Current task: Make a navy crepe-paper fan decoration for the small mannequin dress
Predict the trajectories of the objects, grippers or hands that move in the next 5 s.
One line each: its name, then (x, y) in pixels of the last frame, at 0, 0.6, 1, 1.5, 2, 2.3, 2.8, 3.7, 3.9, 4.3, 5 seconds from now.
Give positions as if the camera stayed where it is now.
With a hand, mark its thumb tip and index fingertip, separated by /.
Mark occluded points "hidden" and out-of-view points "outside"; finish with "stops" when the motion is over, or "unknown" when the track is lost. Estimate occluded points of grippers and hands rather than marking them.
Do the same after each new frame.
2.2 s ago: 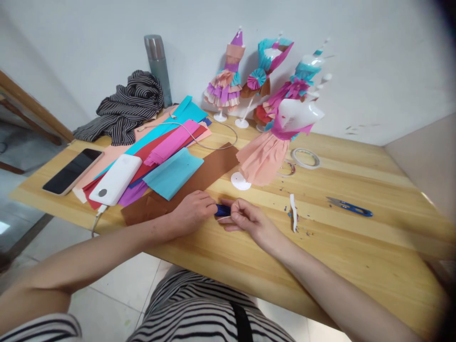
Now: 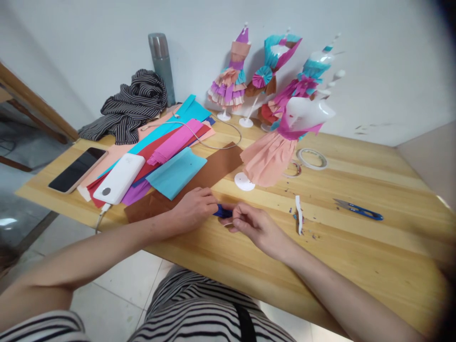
pleated navy crepe paper: (220, 211) (220, 211) (221, 211) (220, 211) (222, 212) (221, 212) (220, 213) (309, 206) (387, 188) (367, 154) (363, 139)
thin white tie wire: (229, 225) (230, 222) (229, 224) (229, 224) (231, 223) (230, 226) (229, 226) (422, 171) (444, 141) (397, 142) (347, 144)
left hand: (212, 208)/(211, 213) (212, 210)/(212, 214) (215, 208)/(221, 207) (216, 211)/(220, 203) (215, 210)/(216, 215) (216, 211)/(216, 216) (210, 211)/(216, 217) (286, 204)/(305, 213) (347, 185)/(378, 202) (352, 155)/(350, 123) (329, 146)/(354, 110)
right hand: (229, 217)/(239, 224) (228, 219)/(239, 223) (228, 221)/(239, 226) (227, 222)/(238, 226) (228, 220)/(241, 225) (229, 223)/(239, 229) (228, 224)/(239, 230) outside/(430, 182) unknown

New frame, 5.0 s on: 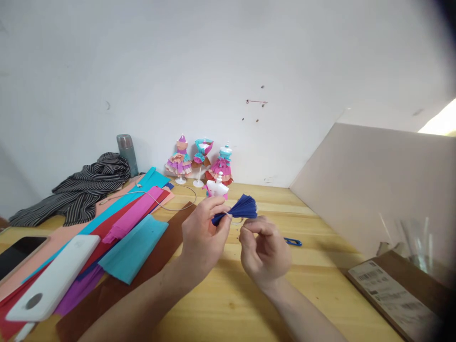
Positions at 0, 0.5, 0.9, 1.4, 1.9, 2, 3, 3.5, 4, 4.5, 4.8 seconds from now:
left hand: (225, 215)/(223, 200) (226, 214)/(222, 200) (225, 214)/(224, 203) (227, 215)/(220, 199) (228, 214)/(220, 200) (228, 215)/(222, 202) (228, 212)/(216, 197) (228, 212)/(217, 197) (223, 214)/(220, 204) (225, 220)/(227, 212) (226, 224)/(231, 215)
right hand: (244, 228)/(242, 237) (240, 224)/(237, 234) (241, 223)/(238, 232) (240, 219)/(239, 229) (236, 219)/(236, 225) (237, 218)/(238, 224) (243, 219)/(235, 222) (238, 215)/(235, 217) (242, 224)/(241, 216) (242, 220)/(239, 224) (240, 216)/(242, 223)

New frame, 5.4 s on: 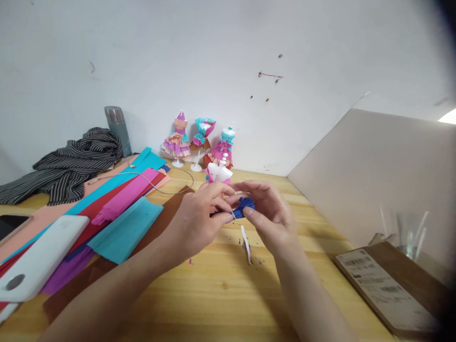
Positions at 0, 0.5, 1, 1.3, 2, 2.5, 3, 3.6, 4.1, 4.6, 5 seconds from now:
left hand: (229, 215)/(237, 198) (228, 204)/(231, 212) (235, 213)/(237, 217) (236, 217)/(241, 215) (231, 211)/(235, 223) (232, 209)/(231, 227) (231, 210)/(217, 231) (233, 216)/(242, 215) unknown
right hand: (245, 206)/(244, 188) (248, 206)/(251, 192) (256, 209)/(260, 194) (256, 209)/(261, 195) (255, 210)/(249, 205) (244, 214)/(238, 214) (242, 212)/(241, 190) (243, 214)/(243, 191) (241, 214)/(242, 216) (241, 214)/(242, 211) (241, 212)/(247, 217)

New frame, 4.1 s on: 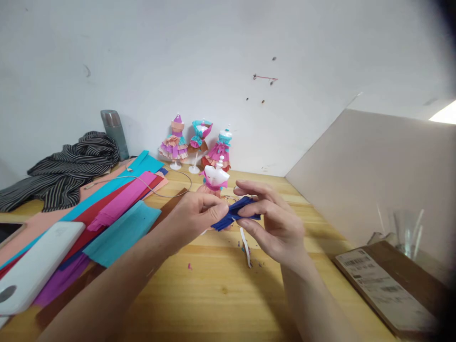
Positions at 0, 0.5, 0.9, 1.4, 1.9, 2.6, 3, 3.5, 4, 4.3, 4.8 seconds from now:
thin white tie wire: (234, 219) (234, 217) (235, 215) (235, 213) (233, 213) (237, 208) (233, 209) (227, 213) stops
right hand: (238, 218)/(239, 220) (238, 217)/(239, 214) (238, 216)/(244, 220) (239, 214)/(244, 219) (240, 214)/(245, 189) (243, 211)/(245, 193) (239, 212)/(241, 196) (232, 216)/(231, 203) (233, 215)/(234, 203) stops

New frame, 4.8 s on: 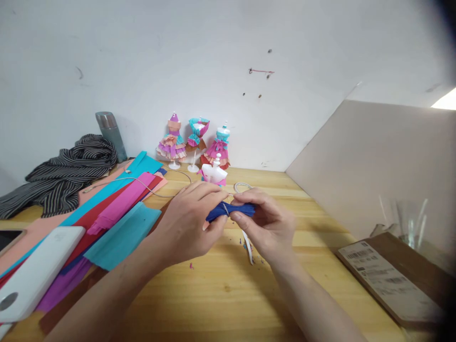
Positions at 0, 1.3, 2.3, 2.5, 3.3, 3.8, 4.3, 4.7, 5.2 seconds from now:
pleated navy crepe paper: (229, 209) (227, 213) (223, 215) (224, 209) (225, 225) (205, 243) (199, 254) (201, 257) (209, 258)
thin white tie wire: (226, 209) (222, 214) (219, 215) (218, 217) (213, 230) (209, 240) (211, 247) (212, 248) (219, 247)
left hand: (222, 213)/(232, 200) (218, 213)/(230, 212) (217, 214)/(228, 212) (218, 214)/(231, 192) (219, 220)/(219, 232) (211, 231)/(203, 239) (214, 242)/(204, 244) (220, 244)/(206, 243) (233, 235)/(210, 240)
right hand: (232, 212)/(235, 201) (228, 215)/(231, 203) (228, 216)/(228, 220) (229, 210)/(232, 218) (220, 222)/(221, 230) (214, 238)/(212, 242) (219, 247)/(212, 255) (225, 249)/(214, 259) (231, 249)/(219, 259)

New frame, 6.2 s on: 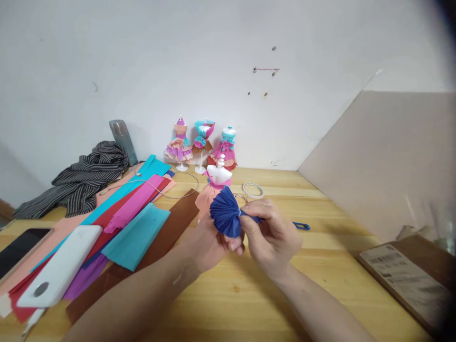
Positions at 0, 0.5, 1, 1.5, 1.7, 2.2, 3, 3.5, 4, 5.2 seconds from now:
pleated navy crepe paper: (232, 214) (251, 189) (231, 224) (226, 222) (226, 221) (224, 223) (225, 222) (221, 210) (222, 208) (227, 203)
thin white tie wire: (239, 217) (259, 191) (242, 206) (226, 220) (227, 220) (224, 222) (224, 221) (218, 210) (219, 209) (225, 208)
left hand: (235, 213)/(226, 231) (241, 236)/(236, 275) unknown
right hand: (246, 213)/(241, 219) (260, 195)/(259, 200) (232, 229)/(238, 236) (229, 223)/(232, 231) (232, 220)/(234, 229) (229, 222)/(230, 230) (227, 223)/(228, 229) (232, 212)/(230, 213) (225, 211)/(229, 220) (236, 221)/(226, 216)

